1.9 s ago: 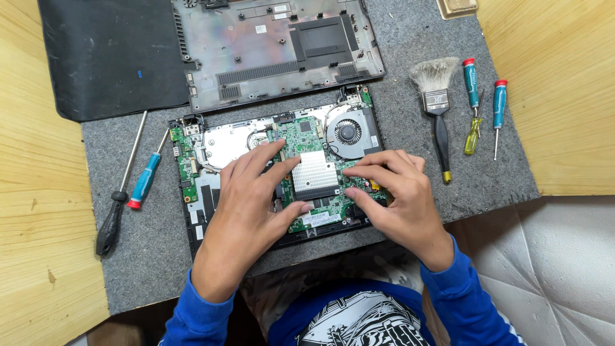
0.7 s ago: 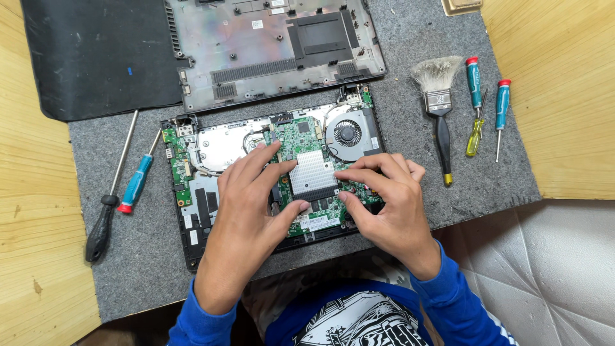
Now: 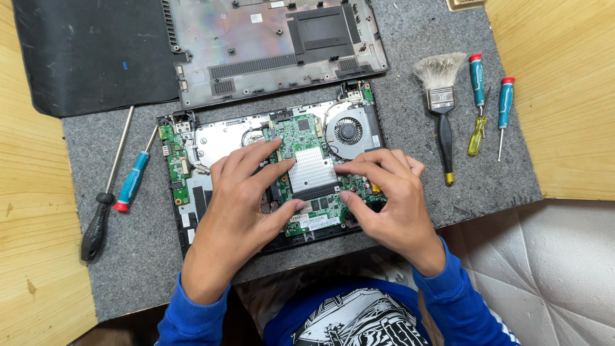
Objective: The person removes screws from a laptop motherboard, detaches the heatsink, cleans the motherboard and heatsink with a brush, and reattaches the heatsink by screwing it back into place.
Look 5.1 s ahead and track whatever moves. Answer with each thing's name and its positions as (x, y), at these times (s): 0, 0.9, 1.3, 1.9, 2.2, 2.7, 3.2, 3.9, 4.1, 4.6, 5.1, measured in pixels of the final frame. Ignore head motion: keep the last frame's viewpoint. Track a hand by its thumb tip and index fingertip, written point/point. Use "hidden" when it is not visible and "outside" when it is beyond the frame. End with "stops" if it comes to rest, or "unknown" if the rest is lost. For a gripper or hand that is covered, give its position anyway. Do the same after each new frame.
right hand: (341, 194)/(336, 174) (335, 192)/(327, 162) (338, 192)/(327, 159) (343, 195)/(326, 164) (330, 211)/(324, 159) (342, 194)/(327, 160) (340, 198)/(328, 159) (341, 192)/(327, 159) (342, 192)/(327, 159) (340, 192)/(326, 159) (337, 195)/(326, 160)

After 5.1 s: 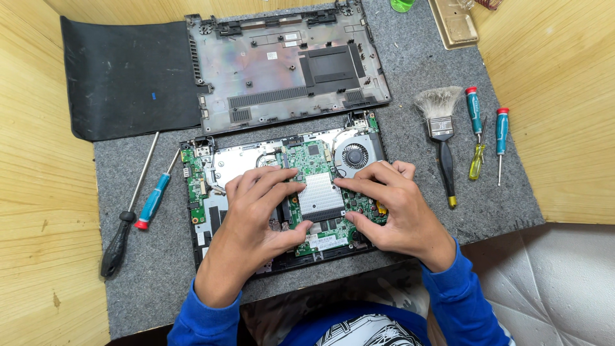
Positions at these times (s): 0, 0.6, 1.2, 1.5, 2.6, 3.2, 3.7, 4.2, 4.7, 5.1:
teal precision screwdriver with red cap: (474, 111) (474, 111) (474, 111) (474, 111) (474, 111) (474, 111) (467, 103) (485, 102) (485, 102) (494, 93)
small yellow screwdriver: (478, 157) (478, 157) (478, 157) (478, 157) (478, 157) (478, 157) (491, 165) (502, 171) (487, 189) (487, 189)
left hand: (310, 227)/(304, 189) (309, 225)/(305, 189) (319, 225)/(315, 177) stops
right hand: (345, 217)/(335, 185) (349, 216)/(335, 186) (349, 216)/(334, 186) (391, 203)/(384, 176) (550, 175)/(536, 159) (468, 136)/(483, 136) (485, 151)/(471, 128) (480, 170)/(479, 129) (497, 129)/(512, 118) (493, 96)/(520, 67)

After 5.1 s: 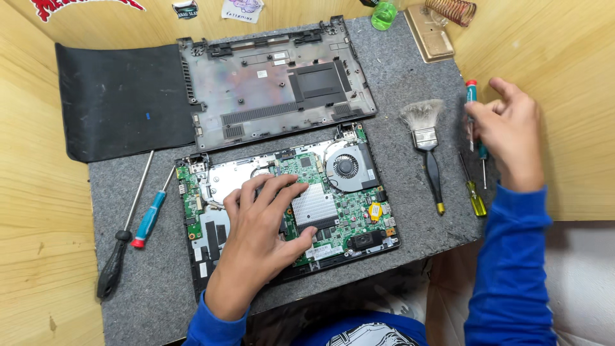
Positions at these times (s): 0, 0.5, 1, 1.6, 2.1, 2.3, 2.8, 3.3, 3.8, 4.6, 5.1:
teal precision screwdriver with red cap: (471, 103) (372, 170) (358, 171) (355, 171) (352, 171) (352, 174) (336, 175) (362, 165) (343, 172) (349, 161) (334, 188)
right hand: (470, 106)/(493, 78) (362, 178)/(369, 169) (350, 180)/(354, 166) (347, 183)/(355, 165) (320, 178)/(354, 163) (325, 181)/(339, 166) (325, 190)/(344, 166) (325, 169)/(338, 153) (328, 179)/(327, 181) (337, 178)/(322, 165) (341, 187)/(324, 176)

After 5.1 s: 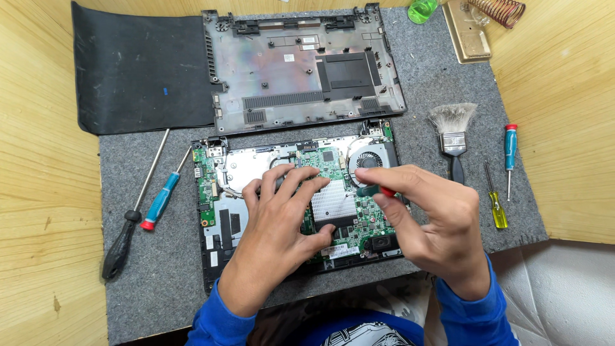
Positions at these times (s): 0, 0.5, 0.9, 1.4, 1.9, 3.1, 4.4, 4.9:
teal precision screwdriver with red cap: (372, 190) (381, 181) (377, 176) (393, 176) (370, 180) (391, 177) (377, 209) (364, 197)
left hand: (332, 233)/(327, 185) (331, 231)/(327, 185) (332, 232)/(328, 186) (331, 232)/(328, 186) (332, 232)/(327, 186) (331, 233)/(328, 186) (330, 234)/(326, 187) (333, 232)/(323, 201)
right hand: (378, 190)/(361, 176) (372, 187)/(368, 165) (355, 176)/(364, 168) (354, 170)/(385, 154) (366, 182)/(356, 161) (352, 171)/(373, 178) (335, 205)/(365, 209) (314, 190)/(375, 206)

